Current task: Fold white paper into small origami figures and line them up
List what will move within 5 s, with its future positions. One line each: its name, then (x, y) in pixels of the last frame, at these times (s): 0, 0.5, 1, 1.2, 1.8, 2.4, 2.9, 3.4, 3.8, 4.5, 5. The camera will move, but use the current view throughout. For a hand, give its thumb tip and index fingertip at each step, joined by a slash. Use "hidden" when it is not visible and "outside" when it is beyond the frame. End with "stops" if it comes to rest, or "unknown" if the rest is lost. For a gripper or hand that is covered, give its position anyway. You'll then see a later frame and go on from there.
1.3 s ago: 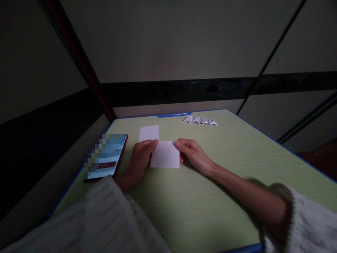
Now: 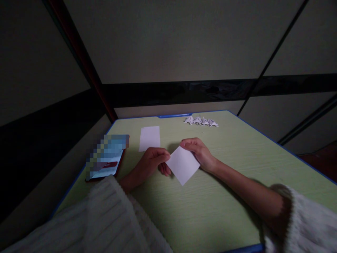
white square paper sheet: (183, 164) (181, 156) (170, 159) (169, 157) (163, 151) (162, 149) (162, 150) (168, 148) (168, 149) (170, 144) (170, 146)
left hand: (172, 156)/(171, 165) (167, 146)/(169, 155) (166, 146)/(164, 155) (162, 144)/(160, 152) (156, 140)/(156, 147) (154, 140)/(156, 145) (155, 140)/(155, 147) (163, 145)/(165, 151) (162, 147)/(165, 148) (165, 145)/(161, 147) (163, 145)/(160, 149)
right hand: (180, 144)/(186, 153) (183, 138)/(187, 147) (180, 147)/(182, 152) (180, 144)/(183, 149) (176, 152)/(177, 149) (176, 158)/(177, 150) (175, 158)/(175, 149) (176, 150)/(180, 150) (174, 150)/(181, 150) (177, 147)/(184, 149) (176, 145)/(182, 148)

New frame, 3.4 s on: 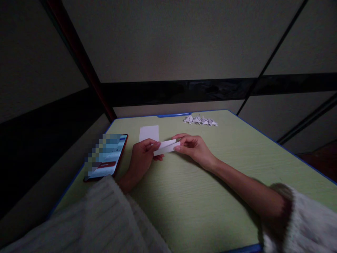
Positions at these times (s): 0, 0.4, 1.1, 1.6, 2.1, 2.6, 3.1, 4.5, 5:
left hand: (162, 144)/(163, 151) (160, 146)/(164, 148) (164, 145)/(159, 147) (162, 145)/(159, 149) (163, 145)/(157, 144) (163, 145)/(162, 140) (166, 148)/(165, 143) (167, 147)/(170, 151) (166, 146)/(168, 147)
right hand: (175, 150)/(179, 150) (173, 150)/(180, 149) (176, 146)/(183, 149) (175, 144)/(181, 147) (175, 145)/(183, 149) (175, 144)/(173, 141) (172, 145)/(173, 144) (173, 144)/(175, 146) (176, 141)/(184, 137)

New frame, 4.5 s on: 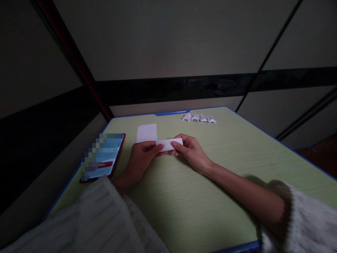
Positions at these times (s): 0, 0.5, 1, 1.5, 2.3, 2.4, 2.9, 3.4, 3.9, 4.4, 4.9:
white square paper sheet: (168, 145) (167, 142) (167, 142) (167, 142) (166, 144) (167, 146) (171, 150) (170, 150) (168, 152) (167, 163) (167, 154)
left hand: (165, 145)/(167, 150) (163, 145)/(165, 146) (163, 143)/(164, 143) (162, 144)/(164, 144) (163, 145)/(163, 150) (164, 146)/(164, 151) (172, 157)/(170, 162) (174, 161)/(173, 164) (174, 161)/(171, 167) (174, 159)/(174, 166) (175, 160)/(174, 170)
right hand: (170, 143)/(172, 145) (173, 140)/(182, 135) (172, 142)/(178, 146) (173, 140)/(178, 146) (170, 143)/(175, 139) (168, 145)/(172, 147) (169, 147)/(174, 150) (165, 153)/(173, 151) (172, 145)/(179, 142) (168, 152)/(175, 159) (171, 145)/(180, 152)

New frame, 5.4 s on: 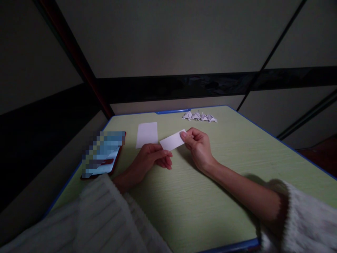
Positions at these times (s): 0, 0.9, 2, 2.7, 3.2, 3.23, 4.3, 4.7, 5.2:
white square paper sheet: (173, 141) (173, 140) (167, 138) (167, 141) (185, 124) (185, 124) (166, 140) (167, 140) (172, 143)
left hand: (171, 152)/(171, 158) (171, 150)/(171, 158) (165, 147)/(164, 153) (170, 149)/(168, 157) (158, 142)/(161, 146) (158, 142)/(161, 146) (166, 146)/(165, 153) (158, 135)/(166, 146) (165, 142)/(171, 150)
right hand: (181, 133)/(186, 141) (168, 144)/(172, 154) (194, 118)/(195, 133) (174, 137)/(182, 152) (191, 124)/(195, 139) (191, 124)/(194, 139) (177, 139)/(177, 137) (176, 139)/(176, 138) (177, 135)/(176, 141)

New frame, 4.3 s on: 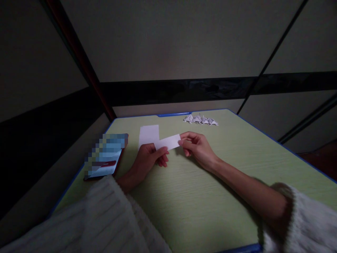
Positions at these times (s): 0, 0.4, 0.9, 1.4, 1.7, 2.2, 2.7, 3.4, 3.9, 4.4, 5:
white square paper sheet: (168, 143) (169, 143) (174, 146) (176, 149) (177, 150) (170, 147) (170, 148) (174, 158) stops
left hand: (168, 149)/(167, 156) (160, 138)/(168, 149) (167, 145)/(173, 153) (173, 153)/(176, 154) (175, 155)/(177, 155) (165, 145)/(166, 148) (164, 146)/(161, 136) (182, 172)/(171, 169) (181, 171)/(174, 169) stops
right hand: (179, 142)/(178, 140) (178, 142)/(178, 141) (179, 138)/(178, 144) (178, 141)/(179, 138) (179, 148)/(175, 137) (174, 147)/(173, 147) (175, 146)/(175, 153) (173, 152)/(176, 165) (174, 150)/(176, 162) stops

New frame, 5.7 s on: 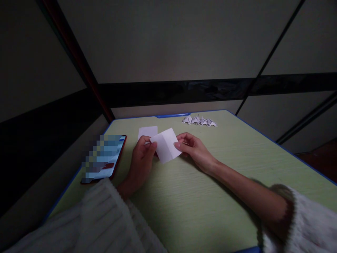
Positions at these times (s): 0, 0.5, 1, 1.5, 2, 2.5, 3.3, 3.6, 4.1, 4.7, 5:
white square paper sheet: (166, 145) (164, 150) (168, 159) (170, 142) (170, 141) (169, 143) (171, 146) (170, 156) (170, 158) (174, 163) (162, 150)
left hand: (158, 143)/(156, 144) (164, 146)/(162, 146) (170, 154)/(168, 154) (162, 151)/(167, 147) (165, 148)/(166, 145) (164, 148)/(162, 151) (173, 157)/(165, 155) (175, 154)/(175, 154) (174, 157)/(176, 156) (178, 164)/(177, 168) (168, 150)/(170, 153)
right hand: (174, 144)/(177, 142) (174, 146)/(172, 140) (176, 162)/(171, 156) (176, 149)/(177, 149) (177, 143)/(178, 146) (176, 145)/(181, 148) (176, 144)/(178, 144) (171, 149)/(174, 150) (174, 144)/(175, 147) (174, 145)/(177, 154) (169, 149)/(175, 158)

